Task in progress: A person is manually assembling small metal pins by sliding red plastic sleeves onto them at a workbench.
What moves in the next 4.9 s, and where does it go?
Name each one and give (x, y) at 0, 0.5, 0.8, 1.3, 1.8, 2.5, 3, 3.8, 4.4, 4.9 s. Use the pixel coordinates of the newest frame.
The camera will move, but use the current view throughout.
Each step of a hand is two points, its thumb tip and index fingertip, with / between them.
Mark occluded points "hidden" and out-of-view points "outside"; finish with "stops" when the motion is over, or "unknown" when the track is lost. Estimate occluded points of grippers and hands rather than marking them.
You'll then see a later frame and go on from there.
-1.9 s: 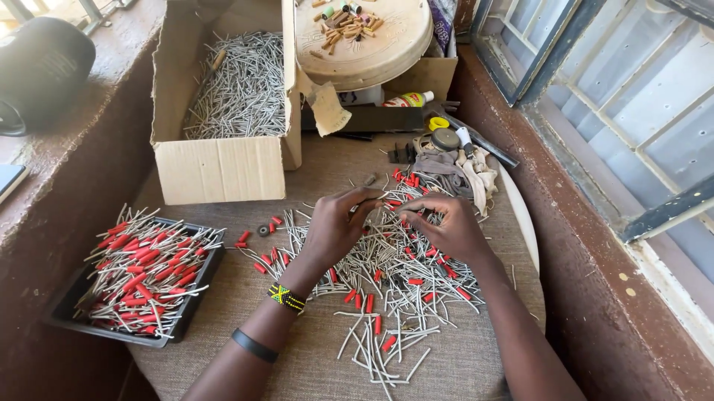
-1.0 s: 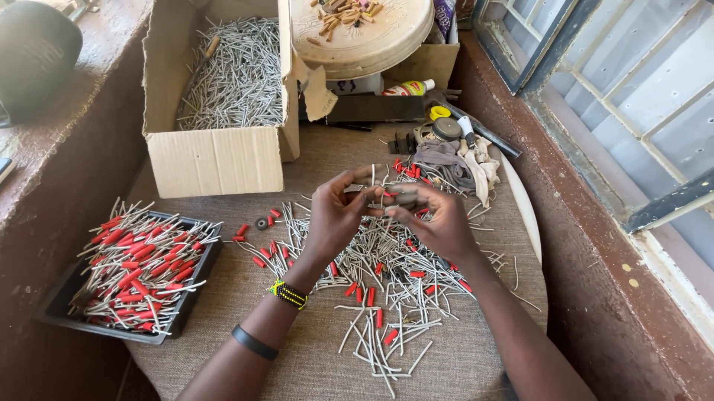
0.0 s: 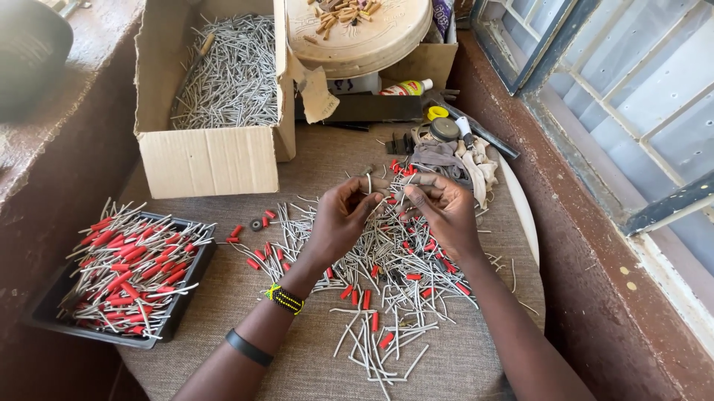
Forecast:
small bunch of grey metal pins: (370, 187) (368, 190) (375, 190) (380, 189) (384, 187) (386, 197) (388, 195) (384, 191) (383, 197) (377, 195)
left hand: (380, 200)/(383, 193) (381, 200)/(384, 195) (373, 193)/(378, 186) (363, 211)/(360, 207) (360, 198)/(366, 178) (387, 198)/(383, 191) (385, 201)/(395, 189) (392, 199)/(388, 194) (385, 191)/(385, 184) (361, 182)/(365, 173)
right hand: (407, 192)/(405, 183) (390, 207)/(389, 199) (394, 211)/(392, 202) (386, 239)/(385, 231) (402, 208)/(395, 202) (392, 208)/(388, 206) (393, 207)/(387, 203) (389, 214)/(380, 226) (397, 210)/(383, 208) (395, 210)/(389, 200)

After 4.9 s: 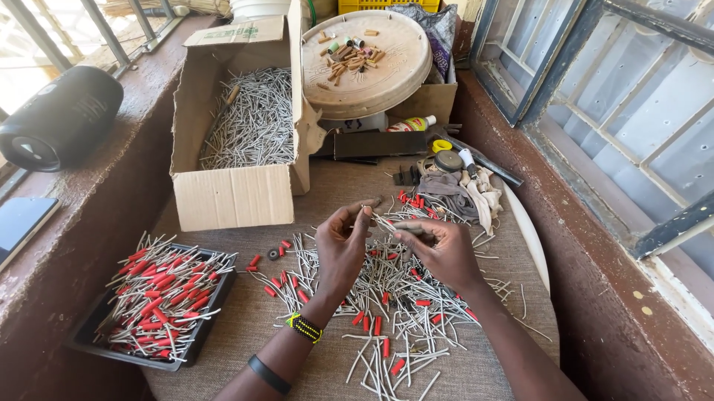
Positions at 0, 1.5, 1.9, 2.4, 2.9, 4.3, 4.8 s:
small bunch of grey metal pins: (384, 223) (395, 221) (425, 208) (417, 212) (413, 214) (396, 221) (398, 221)
left hand: (369, 211)/(372, 203) (398, 223)/(393, 216) (389, 240)/(391, 231) (418, 273)/(418, 268) (416, 272)/(417, 270) (381, 214)/(381, 207) (383, 214)/(383, 212)
right hand: (402, 236)/(395, 227) (394, 235)/(392, 225) (429, 215)/(422, 208) (416, 217)/(416, 209) (416, 218)/(415, 212) (409, 227)/(395, 223) (408, 229)/(399, 223)

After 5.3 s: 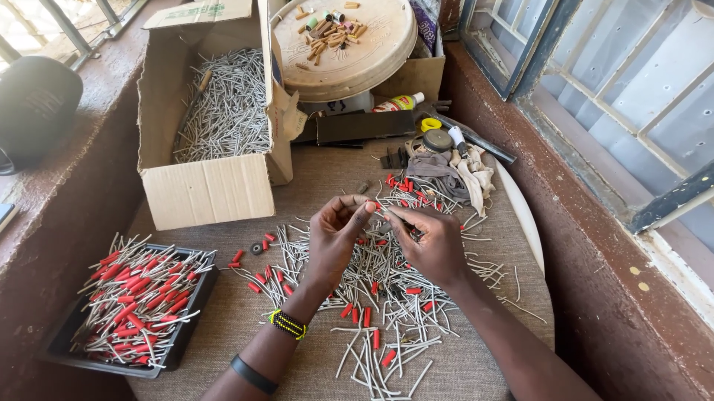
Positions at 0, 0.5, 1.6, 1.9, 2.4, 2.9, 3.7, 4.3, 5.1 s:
small bunch of grey metal pins: (385, 212) (384, 209) (363, 203) (361, 201) (362, 202) (363, 203) (367, 206) (370, 208) (358, 199)
red plastic sleeve: (376, 205) (371, 203) (364, 203) (363, 202) (366, 203) (366, 204) (370, 208) (374, 210) (362, 201)
left hand: (374, 206)/(371, 202) (366, 205)/(366, 203) (361, 206)/(364, 199) (359, 206)/(363, 198) (362, 208)/(363, 200) (361, 207)/(363, 199) (367, 213)/(368, 206) (372, 215)/(373, 215) (364, 206)/(360, 208)
right hand: (393, 216)/(384, 209) (400, 207)/(388, 214) (398, 213)/(395, 202) (404, 207)/(394, 199) (402, 211)/(396, 204) (401, 211)/(396, 204) (391, 218)/(388, 210) (388, 217)/(387, 213) (388, 212)/(381, 203)

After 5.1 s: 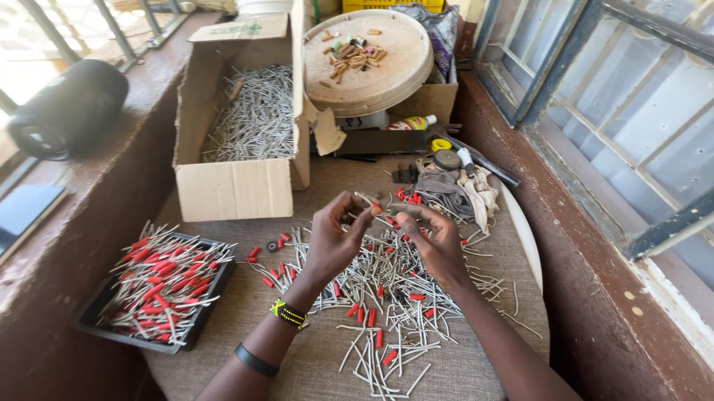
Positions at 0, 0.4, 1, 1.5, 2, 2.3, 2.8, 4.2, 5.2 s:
small bunch of grey metal pins: (373, 204) (201, 234) hidden hidden hidden hidden hidden hidden hidden
red plastic sleeve: (376, 206) (197, 238) hidden hidden hidden hidden hidden hidden hidden
left hand: (378, 211)/(373, 213) (205, 244)/(201, 227) (240, 256)/(258, 238) (362, 246)/(367, 246) (370, 251)/(373, 250) (377, 247)/(370, 241) (372, 250)/(367, 244) (387, 242)/(378, 228) (388, 240)/(380, 236)
right hand: (399, 219)/(392, 211) (397, 220)/(394, 222) (395, 230)/(392, 232) (396, 253)/(390, 240) (401, 261)/(398, 252) (394, 275)/(391, 255) (400, 242)/(393, 233) (396, 231)/(394, 225) (394, 238)/(389, 234)

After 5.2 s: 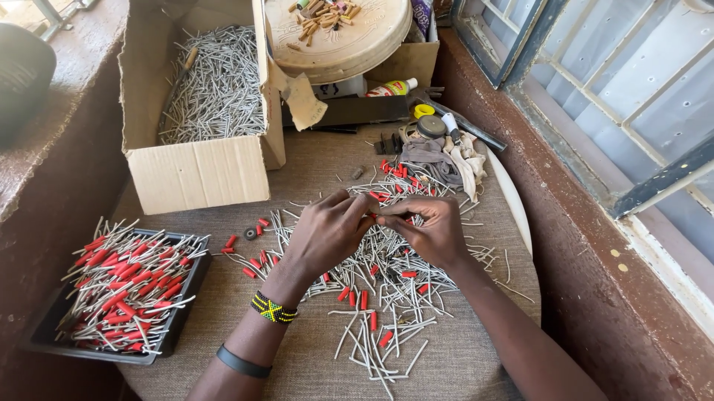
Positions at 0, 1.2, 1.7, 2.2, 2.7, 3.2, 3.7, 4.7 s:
small bunch of grey metal pins: (377, 216) (380, 194) (382, 196) (381, 192) (388, 198) stops
red plastic sleeve: (369, 216) (368, 190) (370, 191) (371, 190) (382, 197) stops
left hand: (376, 218)/(368, 214) (361, 189)/(365, 187) (364, 190)/(369, 188) (364, 188)/(365, 184) (377, 199)/(377, 195) (375, 196)/(374, 192) (379, 204)/(376, 202) (376, 199)/(373, 199)
right hand: (383, 215)/(377, 212) (401, 196)/(399, 188) (398, 198)/(397, 194) (394, 200)/(391, 191) (390, 205)/(390, 192) (394, 205)/(389, 189) (391, 205)/(390, 191) (395, 201)/(399, 196)

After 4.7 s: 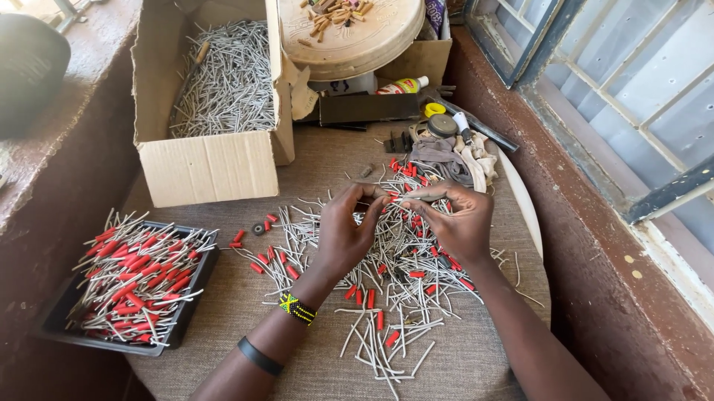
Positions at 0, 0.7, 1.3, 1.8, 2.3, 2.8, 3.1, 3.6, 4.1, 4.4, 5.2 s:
small bunch of grey metal pins: (399, 197) (402, 198) (396, 203) (394, 195) (392, 187) (343, 208) (375, 212) (373, 216) (380, 211) stops
red plastic sleeve: (393, 197) (397, 201) hidden hidden (380, 189) (360, 207) (366, 212) (377, 219) (382, 211) stops
left hand: (385, 198)/(383, 197) (388, 203)/(389, 202) (391, 211)/(387, 201) (396, 216)/(391, 209) (373, 190)/(364, 182) (359, 211)/(352, 200) (377, 217)/(372, 211) (373, 217)/(365, 213) (377, 216)/(357, 215) (373, 218)/(360, 213) (377, 228)/(378, 208)
right hand: (404, 201)/(409, 196) (408, 201)/(415, 203) (400, 209)/(399, 202) (401, 216)/(402, 220) (410, 191)/(402, 185) (392, 216)/(389, 211) (380, 221)/(376, 214) (384, 222)/(378, 213) (383, 219)/(381, 205) (386, 214)/(385, 203) (382, 221)/(379, 215)

